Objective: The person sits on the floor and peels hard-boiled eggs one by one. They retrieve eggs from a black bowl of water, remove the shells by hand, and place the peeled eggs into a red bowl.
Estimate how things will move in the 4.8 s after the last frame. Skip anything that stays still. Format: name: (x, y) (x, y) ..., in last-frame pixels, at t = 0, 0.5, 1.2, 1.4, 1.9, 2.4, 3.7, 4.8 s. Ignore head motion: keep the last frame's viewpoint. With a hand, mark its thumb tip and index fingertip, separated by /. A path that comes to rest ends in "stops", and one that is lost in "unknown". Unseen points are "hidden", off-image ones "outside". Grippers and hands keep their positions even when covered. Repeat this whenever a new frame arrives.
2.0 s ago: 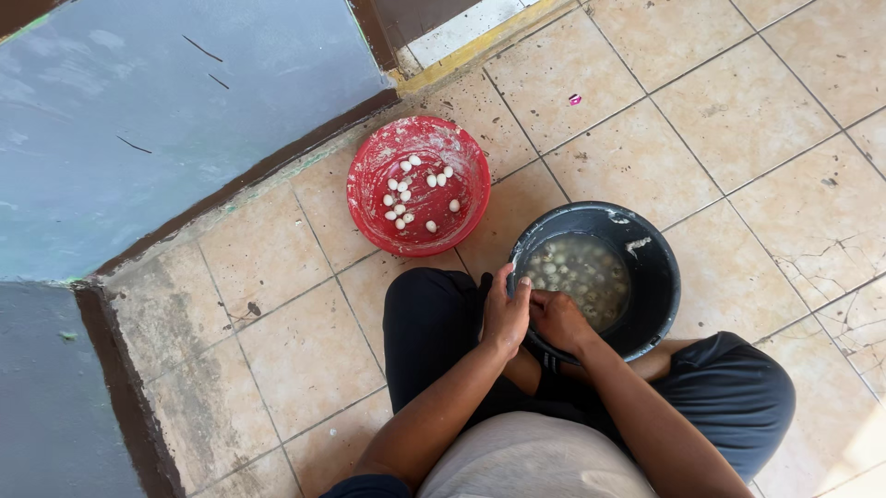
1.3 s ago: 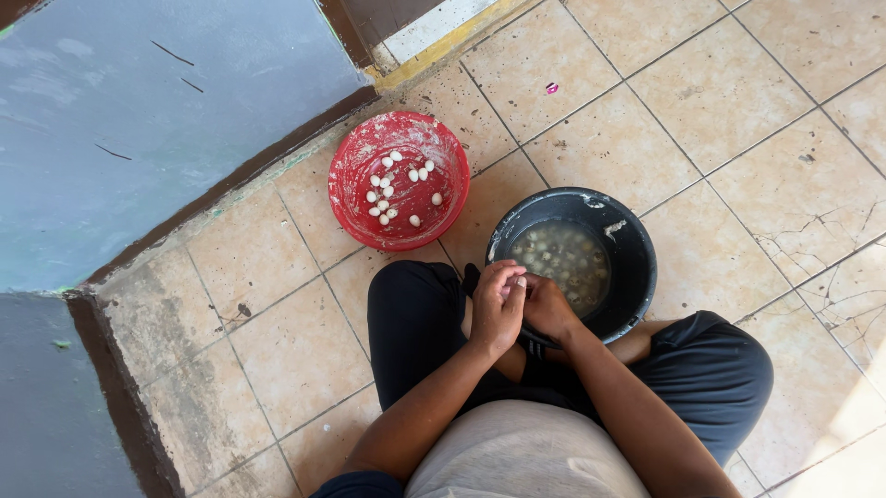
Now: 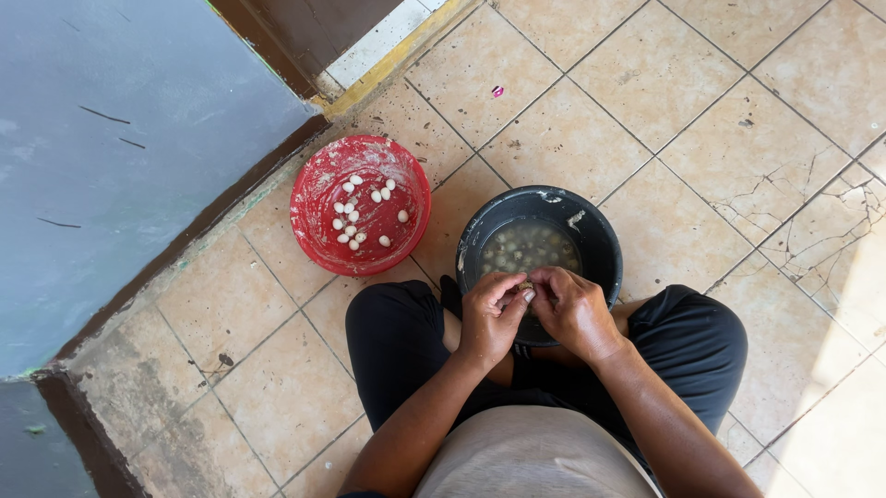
left hand: (531, 292)/(529, 276) (511, 286)/(521, 274) (525, 290)/(530, 279) (529, 295)/(535, 277) (529, 285)/(530, 264) (533, 294)/(538, 281) (531, 295)/(531, 274) (526, 301)/(523, 277)
right hand: (531, 290)/(537, 278) (564, 262)/(564, 250) (538, 282)/(538, 274) (544, 283)/(542, 275) (534, 283)/(531, 274) (543, 280)/(542, 271) (542, 282)/(536, 272) (529, 291)/(528, 281)

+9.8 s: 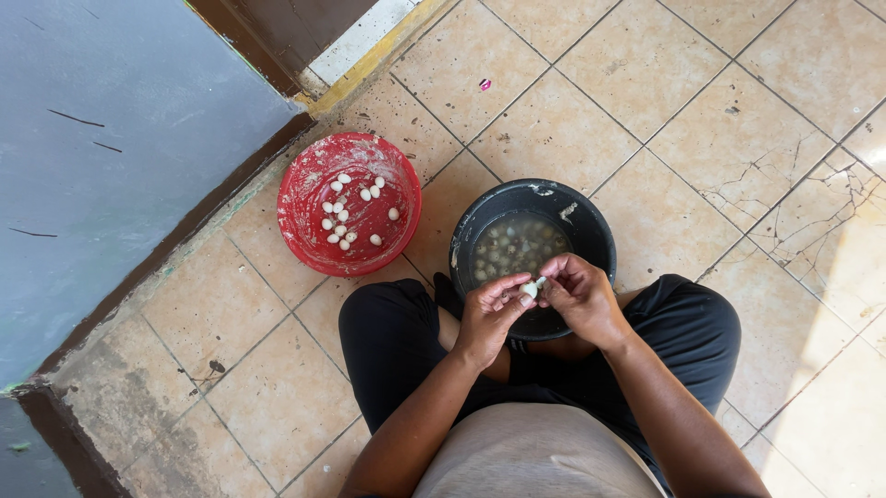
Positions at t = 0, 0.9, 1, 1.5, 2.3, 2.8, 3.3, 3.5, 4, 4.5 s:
small boiled quail egg: (529, 290) (518, 286) (519, 287) (526, 286) (511, 282) (517, 289) (526, 289) (523, 291) (522, 293) (529, 296)
left hand: (529, 298)/(532, 277) (517, 294)/(515, 274) (520, 297)/(516, 277) (516, 290)/(524, 273) (510, 283)/(511, 274) (525, 290)/(520, 282) (530, 296)/(526, 274) (531, 296)/(530, 281) (532, 299)/(528, 286) (532, 304)/(536, 287)
right hand: (544, 282)/(541, 275) (532, 294)/(525, 281) (531, 293)/(529, 281) (539, 291)/(540, 283) (523, 296)/(524, 282) (529, 288)/(532, 280) (557, 273)/(557, 265) (535, 295)/(530, 284) (535, 299)/(535, 284) (565, 272)/(562, 267)

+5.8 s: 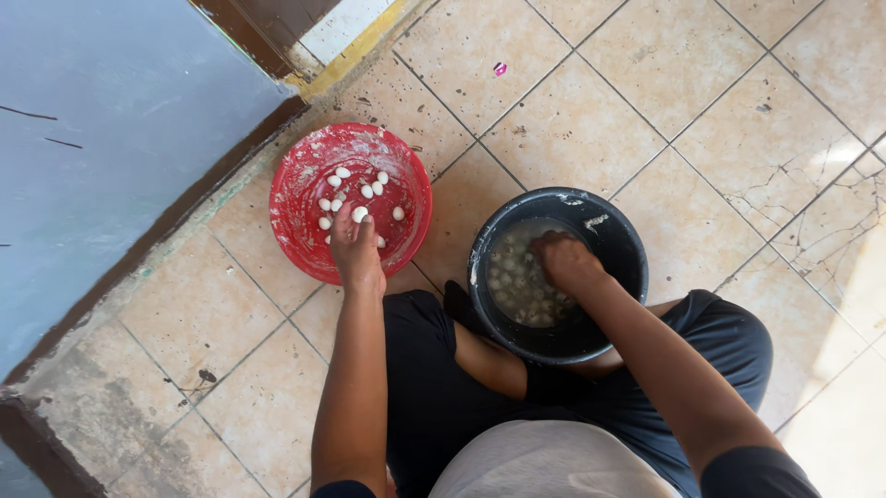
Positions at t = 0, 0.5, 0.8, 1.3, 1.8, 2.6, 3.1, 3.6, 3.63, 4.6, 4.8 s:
small boiled quail egg: (360, 214) (327, 221) stops
small boiled quail egg: hidden hidden hidden hidden hidden hidden hidden (521, 261) (524, 259) (537, 256) (540, 256)
left hand: (367, 216)/(349, 201) (540, 264)/(543, 237) (533, 287)/(535, 253) (542, 257)/(541, 242) (523, 259)/(514, 240) (499, 255)/(466, 241) (498, 262)/(465, 245) (502, 274)/(469, 264) (502, 274)/(469, 264) (495, 257)/(493, 242) (525, 264)/(521, 247)
right hand: (552, 260)/(538, 249) (545, 283)/(548, 274) (583, 272)/(577, 256) (537, 291)/(531, 274) (514, 296)/(508, 287) (501, 292)/(493, 286) (496, 291)/(490, 282) (514, 271)/(512, 258) (517, 268)/(515, 254) (494, 296)/(492, 286) (546, 262)/(542, 254)

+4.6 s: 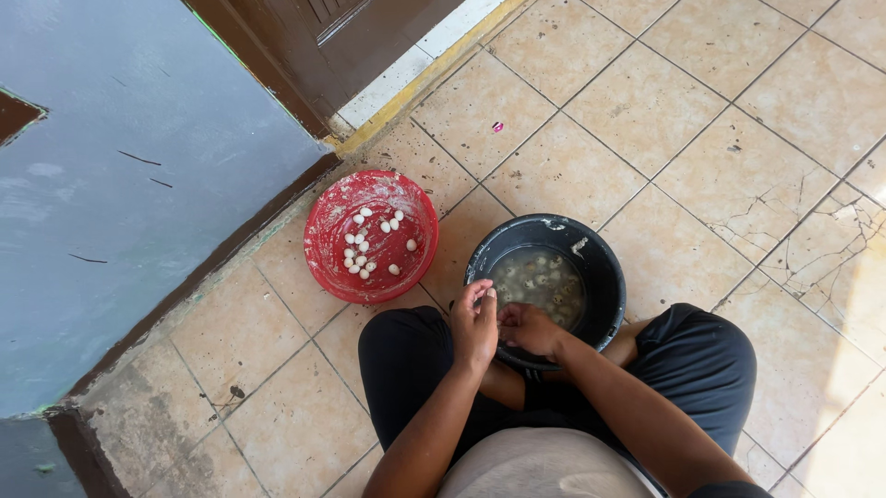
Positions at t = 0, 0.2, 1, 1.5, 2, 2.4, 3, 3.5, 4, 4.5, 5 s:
small boiled quail egg: (529, 293) (530, 291) (531, 291) (526, 296) (529, 299) (526, 302) (531, 310) (534, 305) (538, 312) (534, 314) (527, 306)
left hand: (491, 292)/(490, 281) (516, 297)/(514, 284) (526, 301)/(529, 285) (524, 304)/(527, 287) (520, 303)/(530, 288) (517, 301)/(532, 293) (530, 310)/(536, 298) (525, 306)/(539, 294) (533, 315)/(543, 297) (528, 316)/(535, 306) (517, 309)/(525, 291)
right hand: (496, 333)/(494, 325) (536, 296)/(532, 290) (540, 296)/(541, 289) (537, 301)/(533, 288) (539, 301)/(540, 293) (558, 295)/(558, 289) (536, 309)/(538, 299) (556, 295)/(547, 288) (551, 298)/(549, 294) (542, 308)/(535, 302) (558, 291)/(560, 285)

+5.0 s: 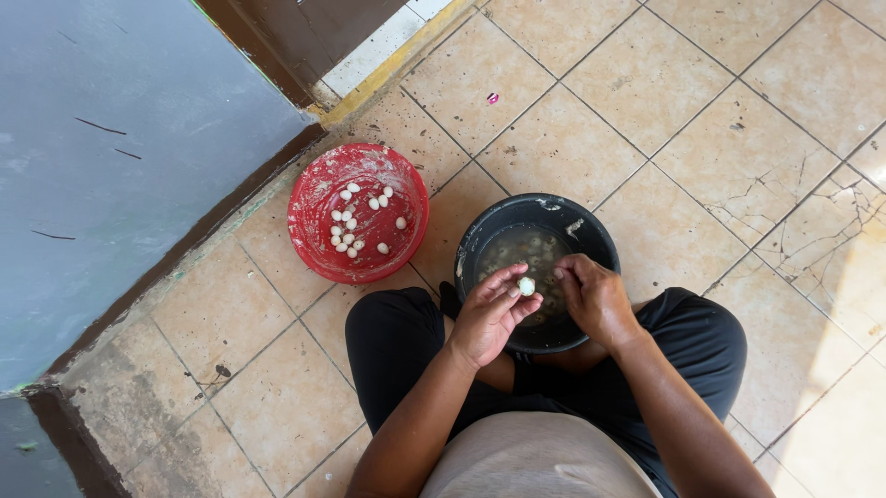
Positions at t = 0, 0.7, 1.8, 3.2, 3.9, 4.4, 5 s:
left hand: (515, 290)/(524, 270) (531, 298)/(532, 282) (522, 295)/(527, 278) (523, 295)/(526, 281) (525, 297)/(528, 282) (523, 295)/(531, 285) (518, 291)/(525, 283)
right hand: (559, 271)/(561, 265) (537, 290)/(538, 281) (540, 291)/(539, 284) (535, 287)/(531, 277) (539, 292)/(536, 277) (541, 294)/(537, 286) (535, 297)/(531, 284)

